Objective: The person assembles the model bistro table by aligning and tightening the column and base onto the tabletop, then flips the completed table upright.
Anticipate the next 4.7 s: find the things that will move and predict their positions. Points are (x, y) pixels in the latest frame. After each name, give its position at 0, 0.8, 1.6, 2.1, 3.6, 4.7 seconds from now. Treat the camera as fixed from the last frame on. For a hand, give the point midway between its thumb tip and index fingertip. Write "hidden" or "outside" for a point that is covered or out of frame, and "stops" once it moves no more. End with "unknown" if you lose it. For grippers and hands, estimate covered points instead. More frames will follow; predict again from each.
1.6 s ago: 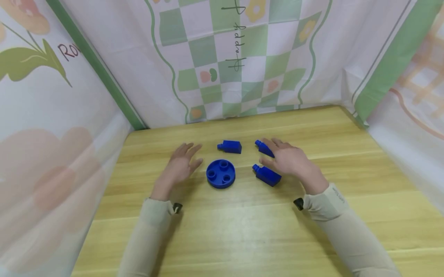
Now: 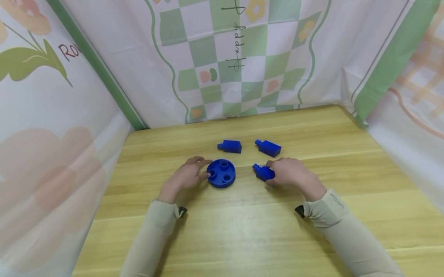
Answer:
blue table leg with threaded tip: (265, 173) (264, 172) (264, 163) (262, 161) (237, 166) (227, 169)
right hand: (275, 175) (278, 174) (273, 161) (270, 158) (245, 163) (233, 166)

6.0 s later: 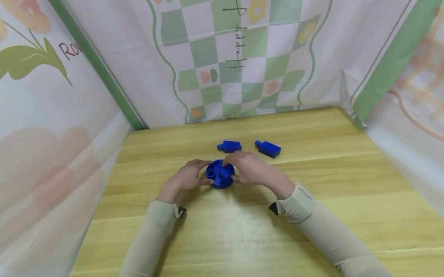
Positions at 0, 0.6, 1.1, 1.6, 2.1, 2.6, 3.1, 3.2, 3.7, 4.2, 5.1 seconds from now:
right hand: (237, 171) (233, 171) (226, 169) (230, 166) (237, 166) (235, 170) (235, 171) (236, 171) (239, 167) (246, 162) (249, 160)

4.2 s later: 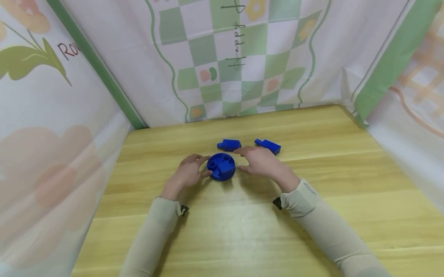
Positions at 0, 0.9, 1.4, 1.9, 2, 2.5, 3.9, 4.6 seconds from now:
blue table leg with threaded tip: (224, 168) (222, 167) (222, 168) (222, 167) (220, 166) (220, 166) (217, 162) (216, 160)
left hand: (221, 164) (223, 164) (226, 169) (228, 166) (227, 164) (230, 165) (223, 160) (221, 157)
right hand: (246, 160) (248, 159) (251, 158) (255, 156) (255, 156) (257, 155) (276, 145) (279, 148)

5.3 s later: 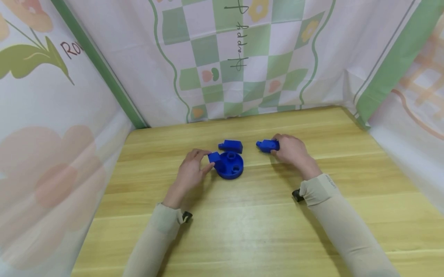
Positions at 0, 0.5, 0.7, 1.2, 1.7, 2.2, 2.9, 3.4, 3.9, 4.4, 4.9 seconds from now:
blue table leg with threaded tip: (268, 145) (270, 141) (270, 140) (267, 142) (260, 144) (256, 147) (248, 154) (243, 156) (240, 159) (239, 160) (238, 163)
right hand: (281, 145) (280, 139) (280, 137) (276, 137) (269, 139) (264, 142) (255, 149) (250, 152) (245, 154) (247, 158) (245, 161)

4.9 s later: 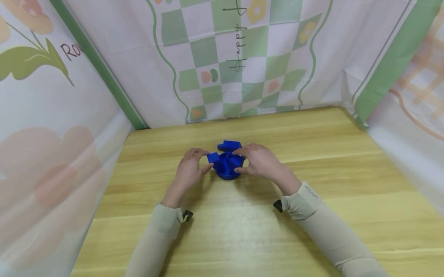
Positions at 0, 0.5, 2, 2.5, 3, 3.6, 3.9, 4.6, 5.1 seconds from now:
blue table leg with threaded tip: (237, 163) (235, 164) (236, 160) (237, 163) (236, 165) (236, 165) (236, 164) (228, 165) (226, 164)

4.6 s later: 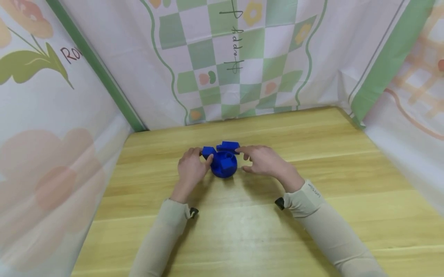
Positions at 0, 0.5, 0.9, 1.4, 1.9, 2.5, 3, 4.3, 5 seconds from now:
blue table leg with threaded tip: (211, 155) (211, 155) (210, 155) (210, 154) (211, 152) (211, 152) (211, 150) (216, 146) (219, 145)
blue table leg with threaded tip: (226, 165) (225, 165) (225, 165) (225, 165) (224, 164) (223, 164) (219, 164) (213, 161) (212, 160)
blue table leg with threaded tip: (229, 146) (229, 146) (229, 146) (229, 146) (229, 146) (230, 147) (230, 147) (231, 145) (235, 139)
left hand: (217, 154) (216, 159) (220, 164) (229, 166) (229, 164) (232, 164) (228, 163) (222, 160) (218, 158)
right hand: (248, 160) (247, 160) (248, 158) (250, 151) (250, 148) (248, 146) (246, 146) (245, 146) (249, 140)

